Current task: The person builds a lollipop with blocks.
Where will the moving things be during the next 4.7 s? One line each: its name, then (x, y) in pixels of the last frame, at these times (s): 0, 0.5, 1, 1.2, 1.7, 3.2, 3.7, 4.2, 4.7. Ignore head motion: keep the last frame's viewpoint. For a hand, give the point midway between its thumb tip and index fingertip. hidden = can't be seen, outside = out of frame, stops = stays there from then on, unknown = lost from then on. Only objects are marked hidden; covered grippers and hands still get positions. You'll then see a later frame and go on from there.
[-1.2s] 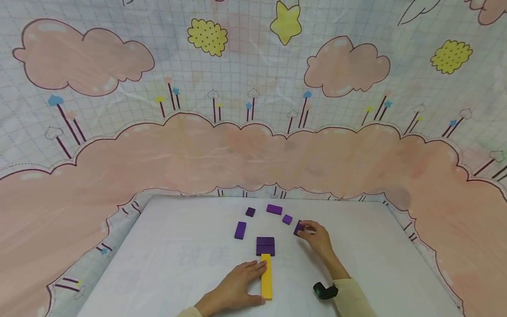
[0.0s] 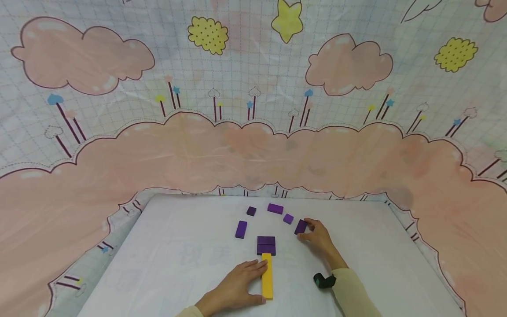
dark purple rectangular block: (301, 227) (301, 228) (298, 228) (295, 229) (291, 230) (282, 235) stops
right hand: (297, 228) (297, 229) (292, 229) (290, 229) (286, 230) (276, 235) stops

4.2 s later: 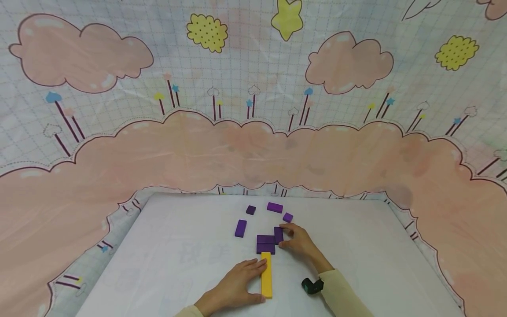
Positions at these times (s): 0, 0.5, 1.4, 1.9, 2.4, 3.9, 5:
left hand: (262, 282) (262, 282) (262, 282) (262, 283) (259, 282) (232, 229) (235, 227)

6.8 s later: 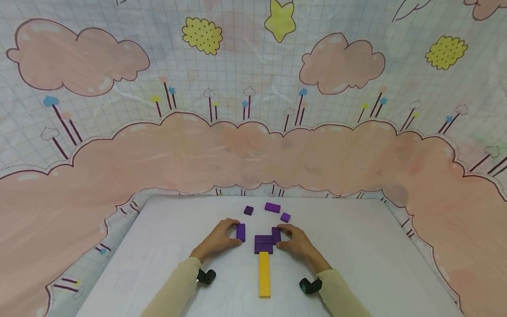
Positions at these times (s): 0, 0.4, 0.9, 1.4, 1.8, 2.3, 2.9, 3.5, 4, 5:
purple rectangular block: (241, 232) (244, 233) (247, 234) stops
right hand: (271, 235) (271, 235) (272, 235) (272, 235) (271, 235) (271, 235) (271, 236) (271, 234) (278, 222) (283, 215)

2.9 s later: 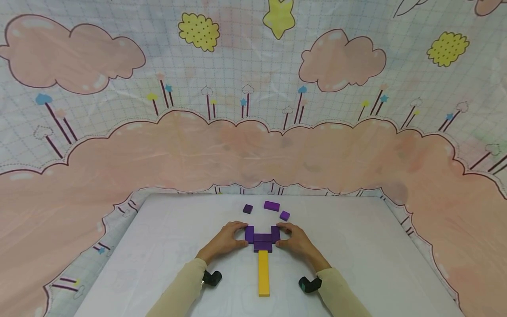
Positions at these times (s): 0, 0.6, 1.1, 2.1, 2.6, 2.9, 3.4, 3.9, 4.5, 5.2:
light purple square block: (284, 215) (284, 215) (284, 215) (284, 216) (284, 215) (284, 215) (283, 216) (280, 214) (276, 217) (269, 221)
right hand: (271, 234) (271, 233) (277, 220) (282, 213) (281, 214) (281, 215) (280, 215) (278, 213) (274, 215) (265, 219)

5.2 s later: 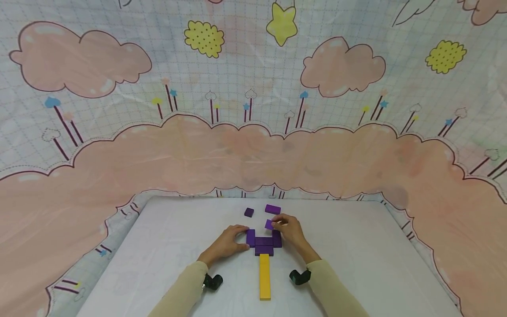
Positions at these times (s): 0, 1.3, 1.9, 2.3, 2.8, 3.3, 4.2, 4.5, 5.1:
light purple square block: (270, 225) (260, 232) stops
right hand: (267, 222) (256, 229) (255, 230) (255, 230) (256, 229) (258, 220) (245, 212) stops

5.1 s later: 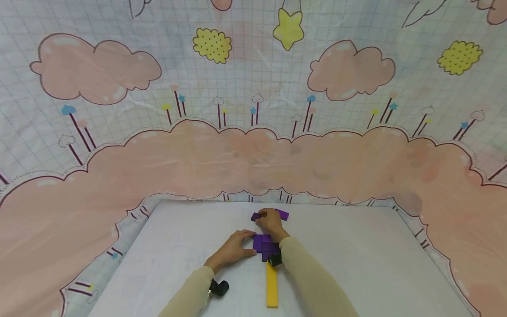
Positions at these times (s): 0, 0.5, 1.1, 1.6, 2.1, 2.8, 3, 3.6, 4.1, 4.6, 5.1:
dark purple square block: (255, 217) (255, 215) (255, 215) (259, 217) (264, 220) (271, 222) (272, 224) (274, 229) (276, 231) (276, 235) (276, 236)
right hand: (252, 218) (251, 215) (252, 215) (255, 217) (260, 220) (267, 222) (269, 224) (271, 229) (273, 232) stops

